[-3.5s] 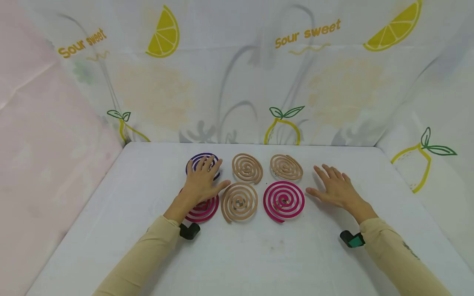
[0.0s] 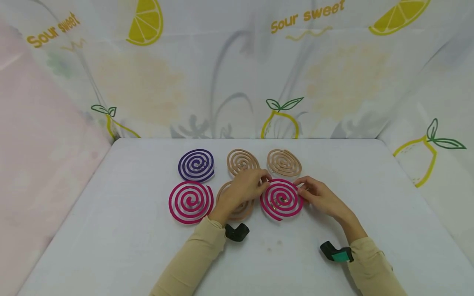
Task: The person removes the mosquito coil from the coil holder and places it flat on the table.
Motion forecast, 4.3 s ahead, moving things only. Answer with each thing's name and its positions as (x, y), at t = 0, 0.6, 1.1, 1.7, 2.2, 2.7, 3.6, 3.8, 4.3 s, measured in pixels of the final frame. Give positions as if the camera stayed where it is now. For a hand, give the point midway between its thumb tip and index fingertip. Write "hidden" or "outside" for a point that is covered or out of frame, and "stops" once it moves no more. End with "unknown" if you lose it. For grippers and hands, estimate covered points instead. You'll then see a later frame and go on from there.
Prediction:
pink mosquito coil: (281, 199) (283, 196) (289, 187) (296, 179) (304, 179) (309, 179) (316, 180) (319, 180) (323, 181)
left hand: (267, 183) (268, 180) (272, 173) (277, 168) (284, 167) (288, 167) (295, 170) (296, 171) (301, 172)
right hand: (293, 190) (295, 186) (300, 175) (307, 164) (314, 163) (318, 162) (325, 164) (327, 164) (331, 165)

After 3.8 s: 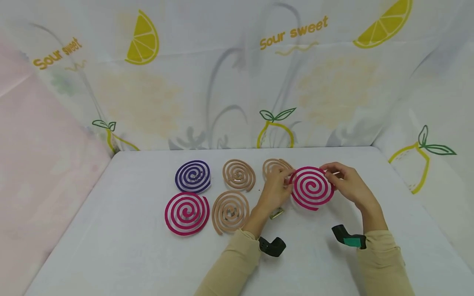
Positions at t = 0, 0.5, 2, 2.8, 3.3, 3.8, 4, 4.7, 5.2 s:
pink mosquito coil: (313, 187) (317, 189) (322, 194) (324, 198) (324, 199) stops
left hand: (290, 179) (295, 180) (301, 185) (303, 190) (304, 193) (303, 196) stops
right hand: (320, 171) (324, 172) (328, 179) (327, 183) (325, 185) (322, 187) stops

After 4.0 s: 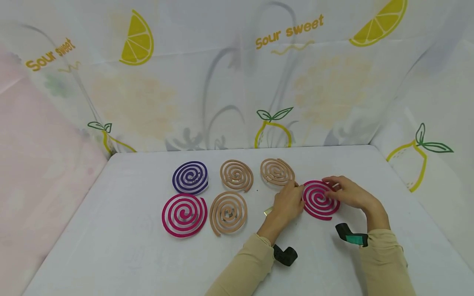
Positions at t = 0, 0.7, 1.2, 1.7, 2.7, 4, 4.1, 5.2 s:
left hand: (300, 197) (300, 199) (300, 197) (300, 197) (301, 187) (269, 169) (269, 169) (262, 169)
right hand: (319, 188) (318, 191) (318, 190) (318, 191) (315, 182) (291, 168) (291, 167) (288, 170)

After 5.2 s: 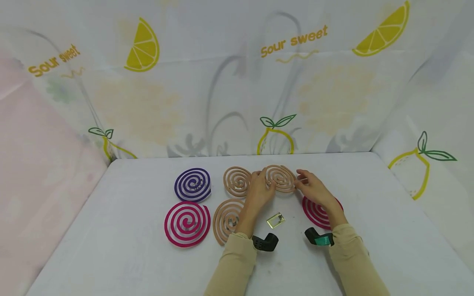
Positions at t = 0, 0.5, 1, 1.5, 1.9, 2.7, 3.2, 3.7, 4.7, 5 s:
tan mosquito coil: (279, 179) (279, 179) (281, 177) (281, 177) (284, 176) (290, 178) (292, 179) (297, 182) (304, 188) (305, 189)
left hand: (266, 175) (266, 176) (267, 176) (266, 176) (266, 174) (271, 172) (272, 173) (278, 176) (282, 181) (284, 182)
right hand: (292, 176) (292, 176) (293, 174) (293, 172) (295, 171) (301, 172) (303, 173) (307, 174) (314, 179) (315, 180)

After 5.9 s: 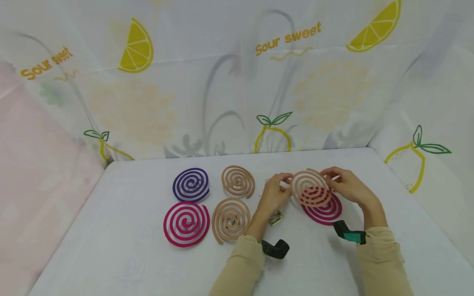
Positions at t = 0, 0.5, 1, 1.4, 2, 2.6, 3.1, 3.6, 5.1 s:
tan mosquito coil: (311, 189) (313, 190) (317, 194) (319, 198) (322, 202) (322, 203) stops
left hand: (289, 182) (290, 182) (295, 186) (297, 189) (300, 192) (302, 194) (303, 197) (302, 197) (289, 193)
right hand: (319, 178) (322, 180) (325, 182) (327, 187) (330, 193) (333, 196) (334, 198) (333, 197) (305, 178)

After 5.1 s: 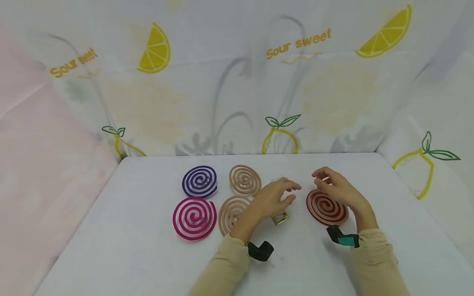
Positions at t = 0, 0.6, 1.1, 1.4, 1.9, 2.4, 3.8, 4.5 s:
left hand: (294, 193) (276, 190) (267, 190) (262, 190) (252, 189) (243, 190) (228, 201) (228, 201)
right hand: (311, 179) (294, 179) (285, 182) (280, 185) (273, 187) (264, 194) (246, 208) (248, 209)

